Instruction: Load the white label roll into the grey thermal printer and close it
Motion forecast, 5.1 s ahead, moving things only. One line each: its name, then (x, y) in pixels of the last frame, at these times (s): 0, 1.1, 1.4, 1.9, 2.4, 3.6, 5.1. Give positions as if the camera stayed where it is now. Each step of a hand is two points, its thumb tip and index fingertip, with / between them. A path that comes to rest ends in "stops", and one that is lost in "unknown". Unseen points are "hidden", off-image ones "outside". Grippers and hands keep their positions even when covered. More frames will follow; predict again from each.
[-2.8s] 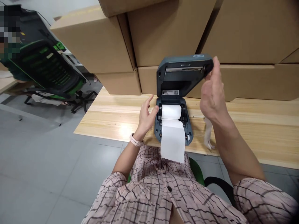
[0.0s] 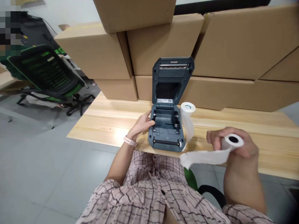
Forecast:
grey thermal printer with hinged lid: (167, 105) (167, 104) (167, 104) (167, 103) (167, 103) (168, 102) (167, 125)
small white paper roll with black core: (232, 143) (167, 126) stops
left hand: (154, 124)/(158, 112) (156, 123)/(155, 111) (157, 122)/(155, 111) (157, 121)/(149, 106) (157, 121)/(150, 106) (165, 142)/(147, 120) (151, 142)/(150, 137)
right hand: (235, 150)/(204, 134) (164, 151)/(161, 129) (168, 158)/(160, 130) (165, 147)/(156, 138) (165, 150)/(156, 141) (208, 43)/(184, 50) (178, 139)/(181, 124)

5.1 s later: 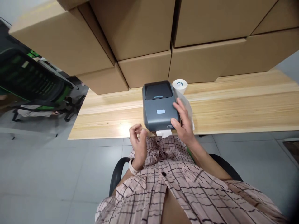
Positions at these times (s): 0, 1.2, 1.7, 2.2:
grey thermal printer with hinged lid: (160, 107) (159, 102) (158, 88) (157, 85)
left hand: (146, 126)/(145, 123) (169, 132)/(167, 140) stops
right hand: (172, 118)/(172, 102) (172, 122)/(170, 97) (164, 38)/(163, 8) (156, 101)/(154, 103)

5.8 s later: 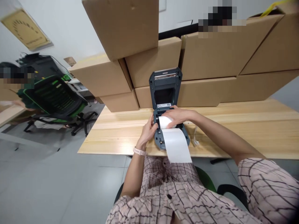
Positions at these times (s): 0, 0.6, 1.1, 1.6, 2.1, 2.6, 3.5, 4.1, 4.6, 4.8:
grey thermal printer with hinged lid: (166, 108) (166, 108) (167, 107) (167, 108) (167, 108) (167, 108) (170, 125) stops
left hand: (157, 124)/(155, 112) (158, 123)/(155, 113) (158, 123)/(155, 114) (159, 122)/(155, 114) (165, 133)/(155, 120) (164, 138)/(152, 122) (161, 133)/(151, 124) (167, 155)/(164, 154) (163, 153)/(163, 163) (149, 143)/(152, 147)
right hand: (166, 128)/(163, 120) (170, 147)/(164, 139) (171, 148)/(165, 140) (171, 150)/(165, 141) (174, 147)/(166, 140) (185, 61)/(170, 67) (182, 135)/(183, 119) (183, 135)/(184, 119) (179, 134)/(170, 132) (174, 133)/(168, 134)

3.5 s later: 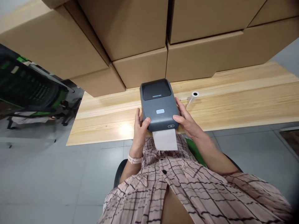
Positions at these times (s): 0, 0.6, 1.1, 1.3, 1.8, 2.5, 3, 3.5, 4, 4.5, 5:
grey thermal printer with hinged lid: (159, 106) (159, 107) (158, 106) (158, 106) (160, 108) (156, 92) (155, 86) stops
large white label roll: (156, 102) (156, 102) (156, 102) (156, 102) (156, 102) (156, 102) (156, 102) (155, 101) (179, 88) (182, 79) (176, 85)
left hand: (149, 117)/(139, 107) (157, 138)/(154, 137) (152, 137)/(153, 145) (137, 129)/(141, 132) (152, 131)/(141, 116) (141, 99)/(137, 92) (146, 108)/(142, 98) stops
right hand: (172, 117)/(174, 97) (172, 116)/(174, 97) (167, 116)/(159, 114) (163, 116)/(157, 117) (180, 122)/(178, 107) (169, 72)/(177, 38) (161, 41)/(164, 16) (153, 109)/(147, 97) (183, 103)/(159, 75) (179, 83)/(176, 63) (185, 86)/(183, 70)

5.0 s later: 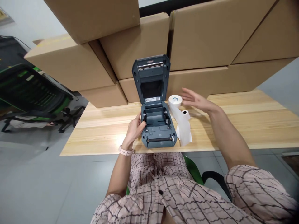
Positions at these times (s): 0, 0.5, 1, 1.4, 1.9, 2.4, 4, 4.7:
grey thermal printer with hinged lid: (155, 103) (155, 103) (156, 103) (155, 103) (155, 103) (156, 103) (155, 103) (158, 123)
small white paper roll with black core: (185, 114) (183, 117) (183, 160) (154, 126) (154, 126) (155, 127) stops
left hand: (144, 123)/(145, 113) (144, 123)/(144, 113) (144, 123)/(145, 113) (145, 123)/(145, 112) (145, 123)/(145, 112) (146, 122)/(144, 113) (157, 142)/(138, 124) (149, 136)/(134, 123)
right hand: (182, 106)/(180, 92) (178, 119)/(175, 116) (195, 153)/(185, 148) (156, 126)/(150, 122) (158, 136)/(151, 134) (159, 153)/(149, 138) (182, 41)/(159, 49) (167, 133)/(172, 113)

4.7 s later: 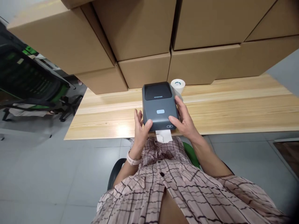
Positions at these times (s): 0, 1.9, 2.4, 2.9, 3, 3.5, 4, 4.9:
grey thermal printer with hinged lid: (159, 107) (160, 99) (156, 88) stops
small white paper roll with black core: (158, 109) (158, 109) (158, 109) (158, 106) (158, 107) (159, 109) (202, 103) (193, 101)
right hand: (169, 116)/(175, 96) (176, 93)/(170, 56) (163, 19)/(165, 11) (155, 106)/(152, 107) (154, 106)/(152, 108) (158, 110)/(151, 106) (202, 107)/(197, 97) (177, 93)/(172, 82)

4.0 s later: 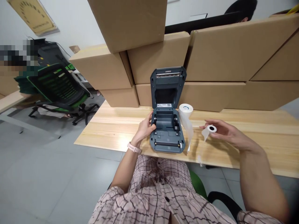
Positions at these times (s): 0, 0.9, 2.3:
large white label roll: (185, 113) (185, 113) (164, 122)
small white paper roll with black core: (211, 130) (201, 127) (201, 127)
right hand: (210, 134)/(205, 123) (186, 116)/(182, 105) (160, 132)/(159, 124)

